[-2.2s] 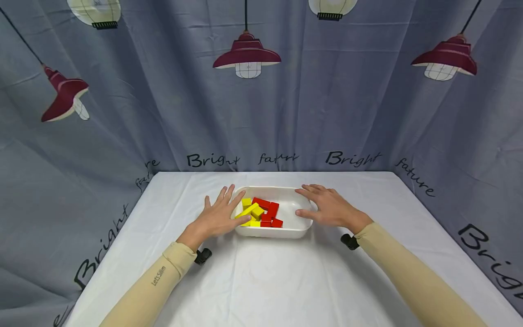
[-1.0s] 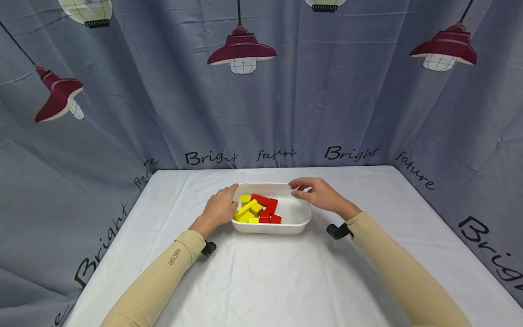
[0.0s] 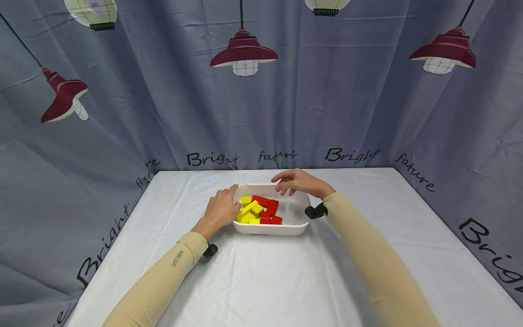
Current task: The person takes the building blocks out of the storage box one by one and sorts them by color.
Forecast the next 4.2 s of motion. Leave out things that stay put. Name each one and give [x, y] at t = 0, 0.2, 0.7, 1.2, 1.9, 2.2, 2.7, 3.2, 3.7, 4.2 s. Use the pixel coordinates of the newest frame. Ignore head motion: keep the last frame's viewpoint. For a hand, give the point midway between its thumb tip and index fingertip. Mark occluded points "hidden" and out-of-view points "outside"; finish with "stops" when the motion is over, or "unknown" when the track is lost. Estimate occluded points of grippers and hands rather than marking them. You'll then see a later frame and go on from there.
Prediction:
long red rectangular block: [272, 207] [272, 207] [272, 207] [272, 207] [272, 207] [272, 207] [272, 208] [271, 207] [274, 202] [279, 194]
right hand: [281, 185] [279, 189] [277, 197] [277, 202] [280, 206] [279, 207] [280, 207] [282, 206] [285, 203] [291, 195]

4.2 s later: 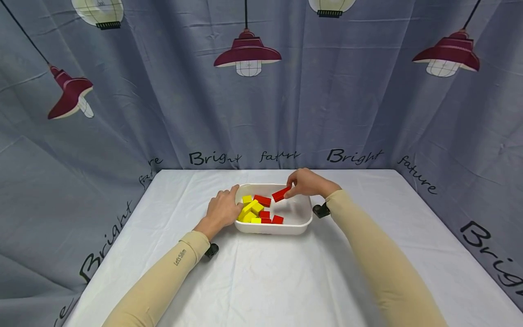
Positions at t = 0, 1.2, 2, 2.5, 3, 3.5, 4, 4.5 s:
long red rectangular block: [281, 194] [315, 183] [323, 193] [321, 197] stops
right hand: [293, 195] [327, 185] [334, 195] [333, 199] stops

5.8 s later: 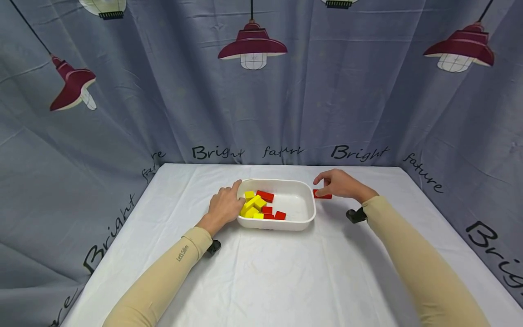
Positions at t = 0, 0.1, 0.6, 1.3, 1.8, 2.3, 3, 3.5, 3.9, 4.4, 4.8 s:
red cube block: [280, 215] [280, 215] [280, 215] [280, 215] [280, 215] [280, 215] [280, 217] [281, 216] [280, 214] [284, 205] [289, 196]
right hand: [321, 190] [320, 190] [305, 194] [290, 203] [286, 209] [286, 215] [288, 217] [288, 216] [287, 213] [291, 204] [297, 195]

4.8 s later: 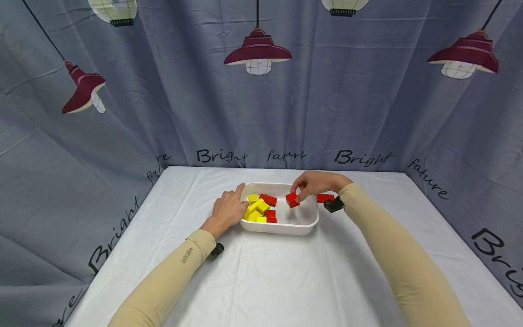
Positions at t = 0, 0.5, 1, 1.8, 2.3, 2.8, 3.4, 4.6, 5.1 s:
red cube block: [293, 200] [303, 188] [322, 183] [340, 188] [340, 194] stops
right hand: [300, 199] [312, 188] [331, 183] [349, 188] [350, 193] [350, 196] [348, 190] [310, 198] [295, 203]

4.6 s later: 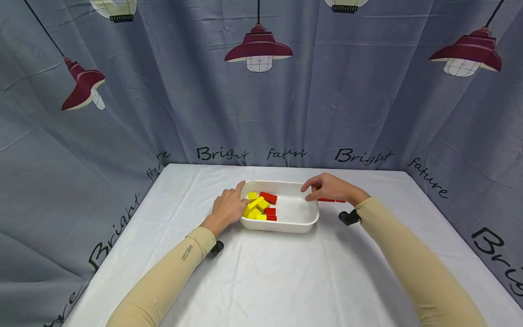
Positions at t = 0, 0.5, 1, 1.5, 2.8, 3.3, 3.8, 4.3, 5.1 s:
red cube block: [270, 212] [270, 212] [270, 212] [270, 212] [272, 211] [274, 209] [279, 207] [290, 194] [319, 184]
right hand: [310, 196] [295, 201] [284, 204] [279, 208] [281, 211] [283, 210] [286, 206] [298, 194] [327, 183]

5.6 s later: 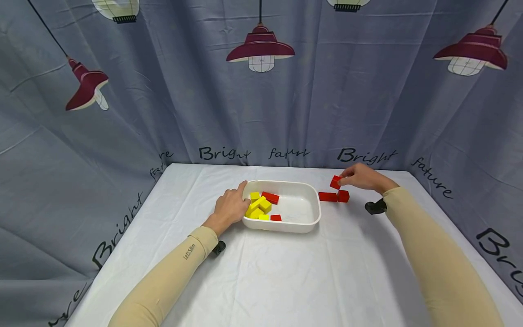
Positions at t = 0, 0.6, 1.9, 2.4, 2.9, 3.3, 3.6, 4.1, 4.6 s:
red cube block: [336, 183] [353, 187] [356, 196] stops
right hand: [344, 182] [362, 188] [366, 197] [368, 196] [349, 189] [334, 188] [322, 188] [307, 191] [295, 194]

